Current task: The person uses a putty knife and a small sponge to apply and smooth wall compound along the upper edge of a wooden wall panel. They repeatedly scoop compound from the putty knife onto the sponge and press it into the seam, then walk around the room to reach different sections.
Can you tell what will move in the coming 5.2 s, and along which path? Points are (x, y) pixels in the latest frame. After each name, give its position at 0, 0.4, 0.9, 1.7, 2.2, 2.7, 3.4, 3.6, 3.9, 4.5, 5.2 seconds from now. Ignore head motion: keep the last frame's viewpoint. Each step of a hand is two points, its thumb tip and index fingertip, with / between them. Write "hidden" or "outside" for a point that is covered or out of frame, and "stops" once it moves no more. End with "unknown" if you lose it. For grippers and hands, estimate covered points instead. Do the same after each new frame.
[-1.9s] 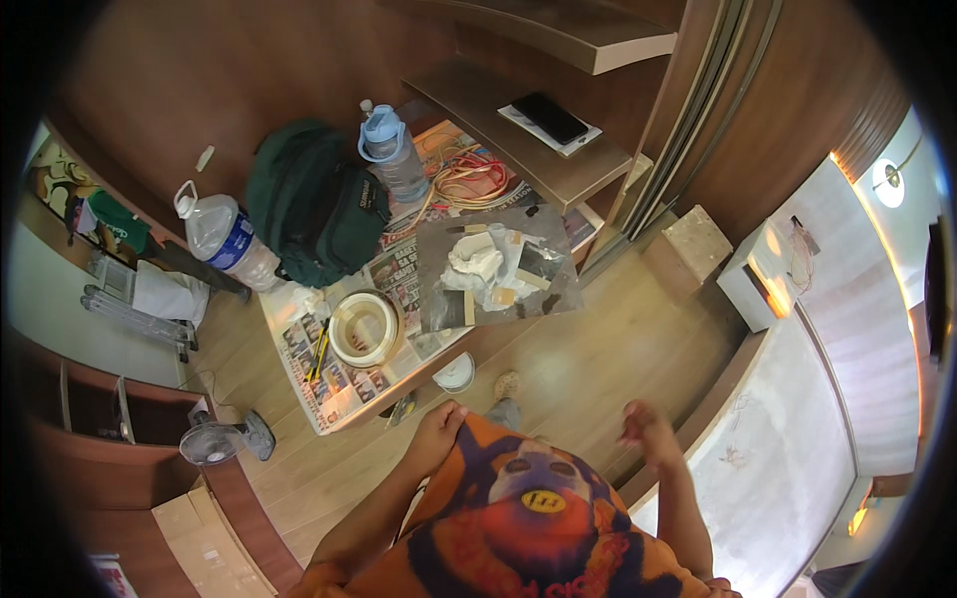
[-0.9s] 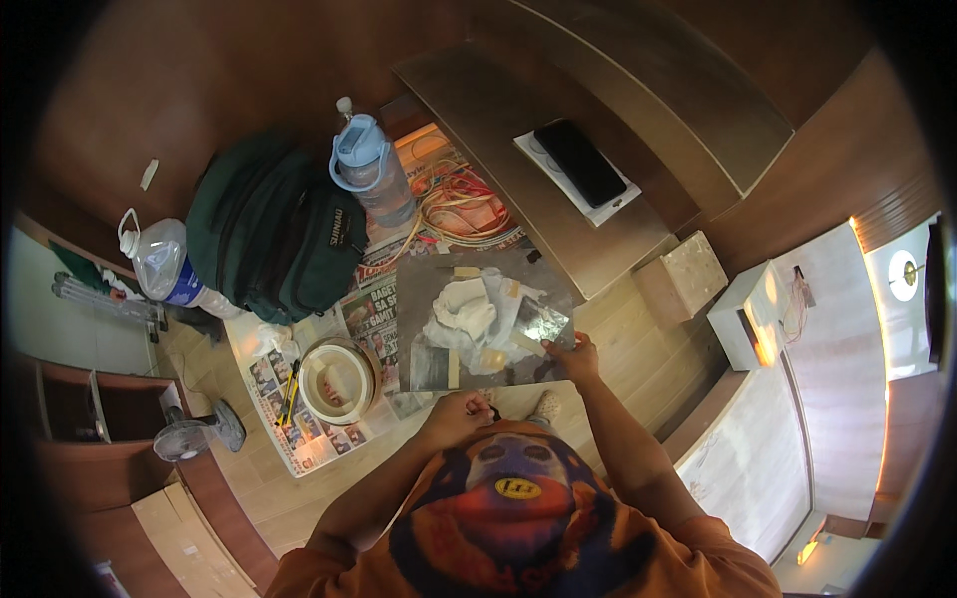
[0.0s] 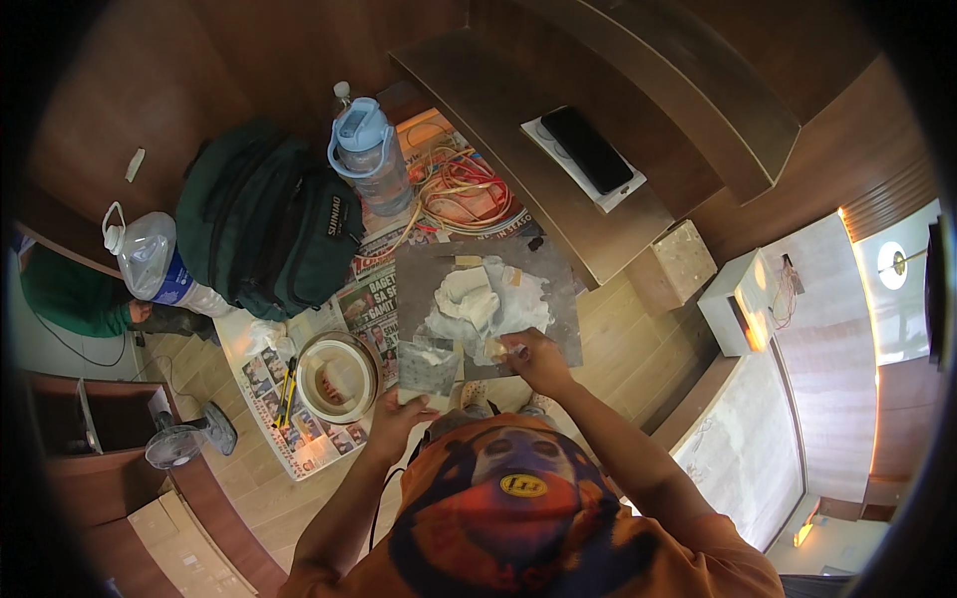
wide metal putty knife: (426, 372) (470, 396) (679, 356) hidden hidden (798, 197) (807, 234) (821, 307) (813, 348) (817, 460) (837, 503)
small beige putty applicator: (498, 348) (510, 351) hidden hidden hidden (741, 360) (736, 359) (731, 391) (742, 417) (666, 476) (766, 528)
left hand: (423, 398)/(427, 386) (427, 401)/(448, 379) (640, 352)/(647, 361) (748, 291)/(748, 297) (763, 230)/(762, 233) (796, 190)/(794, 186) (809, 223)/(808, 228) (820, 287)/(818, 300) (814, 328)/(809, 344) (812, 444)/(805, 456) (835, 487)/(829, 497)
right hand: (505, 360)/(506, 341) (518, 357)/(524, 352) (637, 446)/(632, 448) (696, 403)/(693, 399) (718, 380)/(710, 379) (740, 364)/(737, 364) (734, 363)/(731, 367) (728, 395)/(724, 398) (744, 418)/(739, 420) (669, 467)/(662, 474) (768, 522)/(761, 525)

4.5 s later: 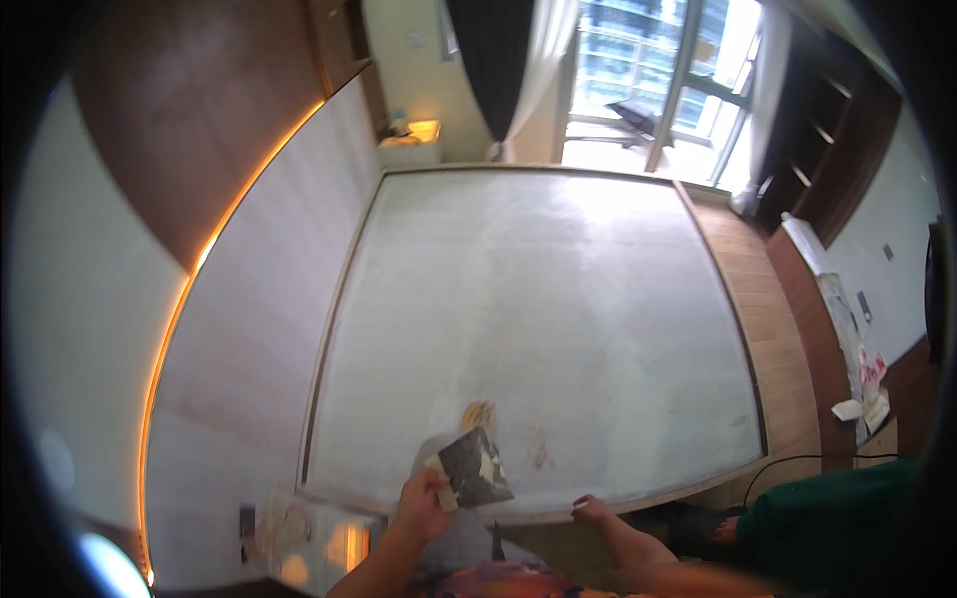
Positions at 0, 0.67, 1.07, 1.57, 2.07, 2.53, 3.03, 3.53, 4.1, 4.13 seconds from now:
wide metal putty knife: (471, 471) (479, 295) (516, 61) (583, 47) (522, 61) (456, 40) (341, 62) (365, 56) (396, 52) (398, 50)
small beige putty applicator: (579, 507) (563, 353) hidden hidden hidden hidden hidden hidden hidden hidden
left hand: (439, 477)/(461, 459) (445, 300)/(468, 295) (473, 63)/(517, 62) (552, 47)/(580, 49) (502, 70)/(519, 70) (439, 52)/(451, 50) (337, 74)/(345, 69) (365, 63)/(362, 59) (404, 54)/(390, 54) (411, 52)/(393, 53)
right hand: (569, 514)/(575, 504) (556, 358)/(556, 350) (652, 384)/(652, 386) (640, 287)/(641, 292) (573, 211)/(577, 223) (491, 168)/(497, 177) (397, 177)/(403, 182) (379, 195)/(370, 203) (386, 204)/(389, 208) (385, 204)/(389, 207)

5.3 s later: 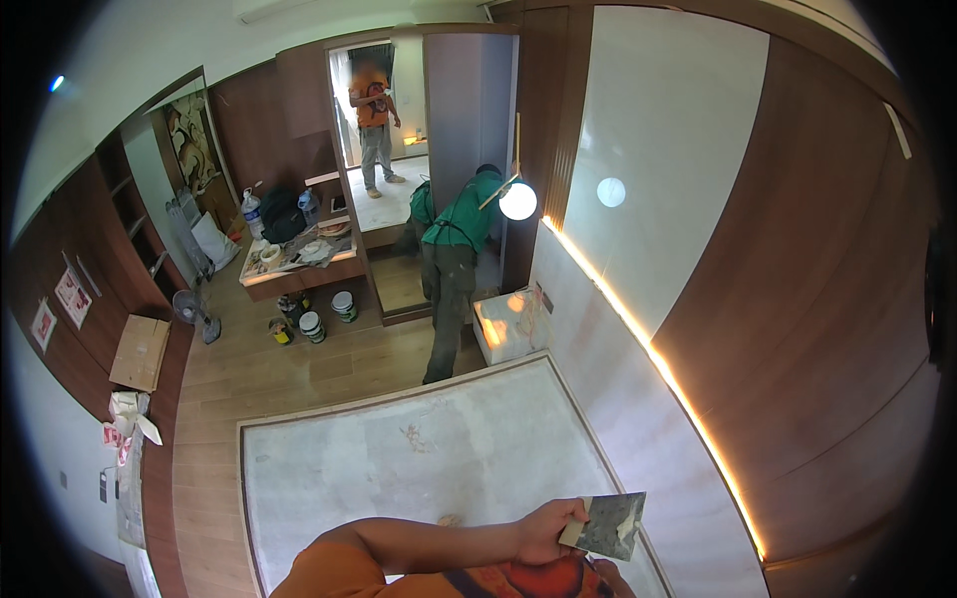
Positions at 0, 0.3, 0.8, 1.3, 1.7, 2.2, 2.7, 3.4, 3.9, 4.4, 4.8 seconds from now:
wide metal putty knife: (606, 525) (610, 524) (600, 520) (604, 516) (586, 483) (545, 475) (478, 443) (441, 433) (464, 347) (507, 306) (520, 284)
left hand: (581, 523)/(603, 522) (589, 528)/(606, 520) (579, 515)/(600, 515) (582, 510)/(603, 513) (567, 481)/(577, 475) (515, 451)/(546, 460) (443, 428)/(474, 430) (411, 411)/(444, 417) (441, 328)/(460, 331) (505, 301)/(506, 303) (516, 285)/(522, 285)
right hand: (580, 553)/(579, 553) (589, 556)/(587, 556) (581, 551)/(577, 555) (586, 552)/(582, 559) (613, 496)/(604, 486) (560, 465)/(550, 450) (549, 408)/(550, 401) (566, 408)/(360, 529) (690, 216)/(671, 270) (750, 161)/(694, 226) (660, 167)/(631, 194)

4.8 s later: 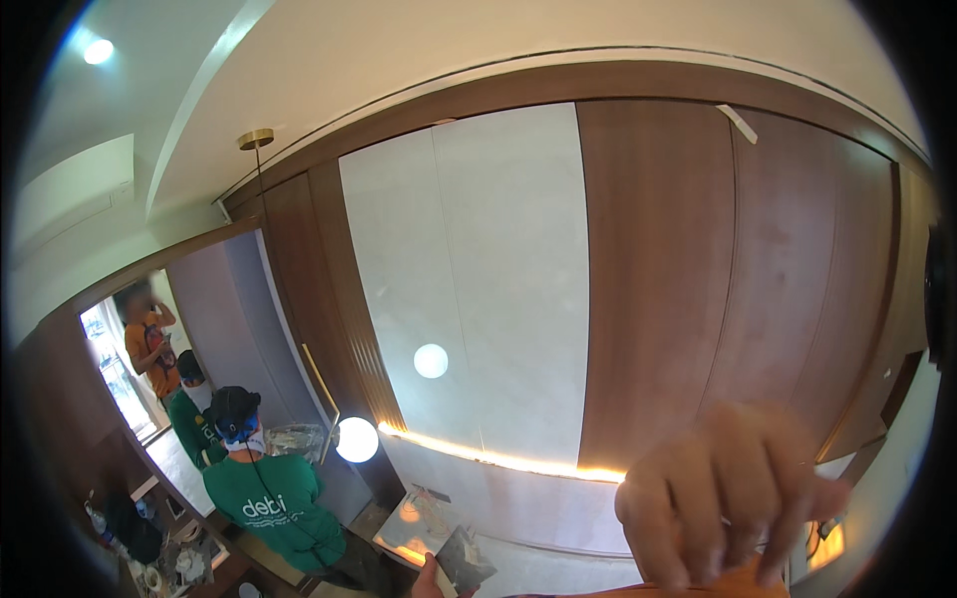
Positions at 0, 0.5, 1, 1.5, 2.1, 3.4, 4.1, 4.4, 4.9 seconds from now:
wide metal putty knife: (462, 562) (444, 564) (466, 520) (452, 412) (449, 271) (340, 442) hidden hidden hidden
small beige putty applicator: hidden hidden hidden (542, 341) (527, 240) (531, 29) (510, 18) (525, 18) (491, 25)
left hand: (465, 571)/(461, 557) (411, 554)/(440, 550) (436, 515)/(463, 514) (433, 405)/(436, 394) (411, 268)/(436, 260) (327, 460)/(331, 458) (323, 562)/(324, 556) (326, 555)/(334, 550) (335, 553)/(344, 552)
right hand: (825, 521)/(753, 548) (484, 546)/(469, 545) (479, 489)/(483, 505) (545, 348)/(544, 337) (525, 262)/(521, 236) (525, 34)/(533, 36) (499, 22)/(507, 26) (517, 23)/(523, 27) (483, 28)/(493, 33)

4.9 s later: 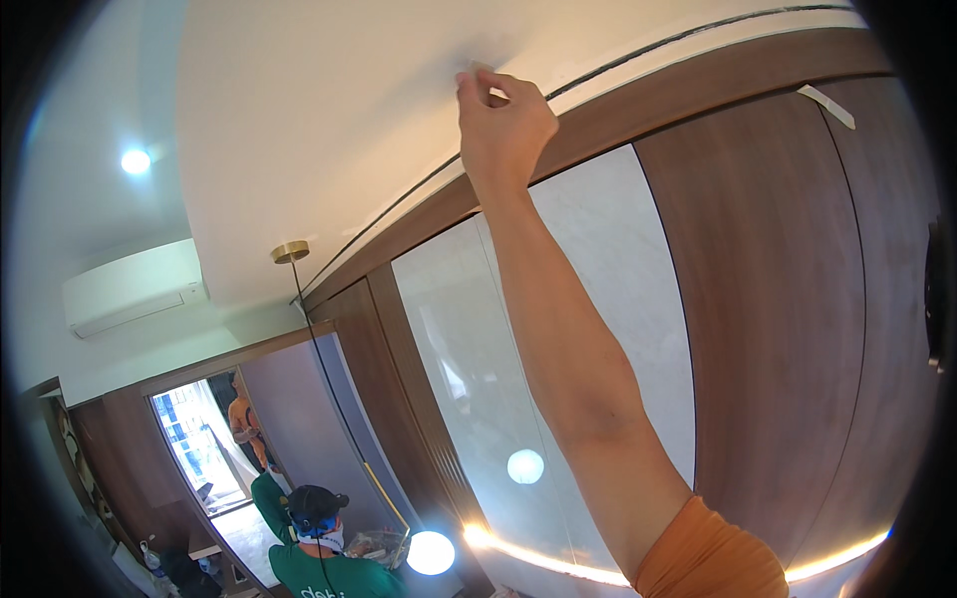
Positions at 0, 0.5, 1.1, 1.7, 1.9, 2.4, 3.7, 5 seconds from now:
wide metal putty knife: hidden hidden hidden hidden hidden hidden (482, 585) outside
small beige putty applicator: (477, 69) (480, 85) (583, 117) (579, 93) (579, 87) (597, 80) (552, 509) hidden
left hand: outside outside outside outside outside outside (463, 590)/(469, 580) (545, 593)/(562, 589)
right hand: (466, 75)/(486, 78) (487, 95)/(499, 99) (592, 122)/(594, 121) (596, 93)/(590, 97) (598, 88)/(594, 91) (609, 84)/(606, 85) (551, 509)/(550, 500) (615, 590)/(618, 588)

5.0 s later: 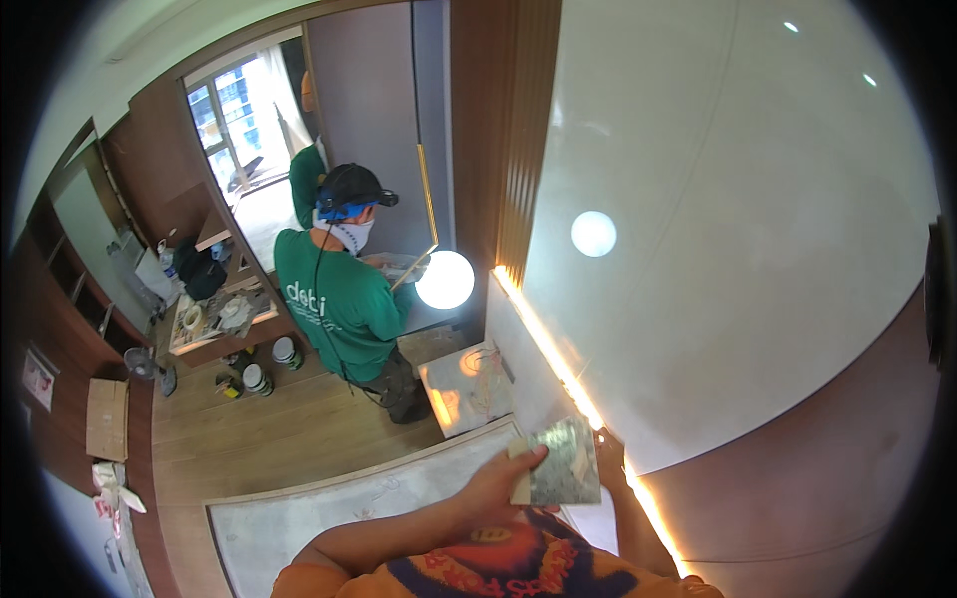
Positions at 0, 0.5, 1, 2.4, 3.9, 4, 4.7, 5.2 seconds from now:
wide metal putty knife: (558, 463) (544, 479) (510, 547) outside outside outside outside outside
left hand: (543, 444)/(559, 443) (532, 485)/(547, 464) (509, 534)/(525, 539) outside outside outside outside outside
right hand: (586, 443)/(589, 443) (569, 524)/(580, 524) (535, 554)/(537, 551) unknown

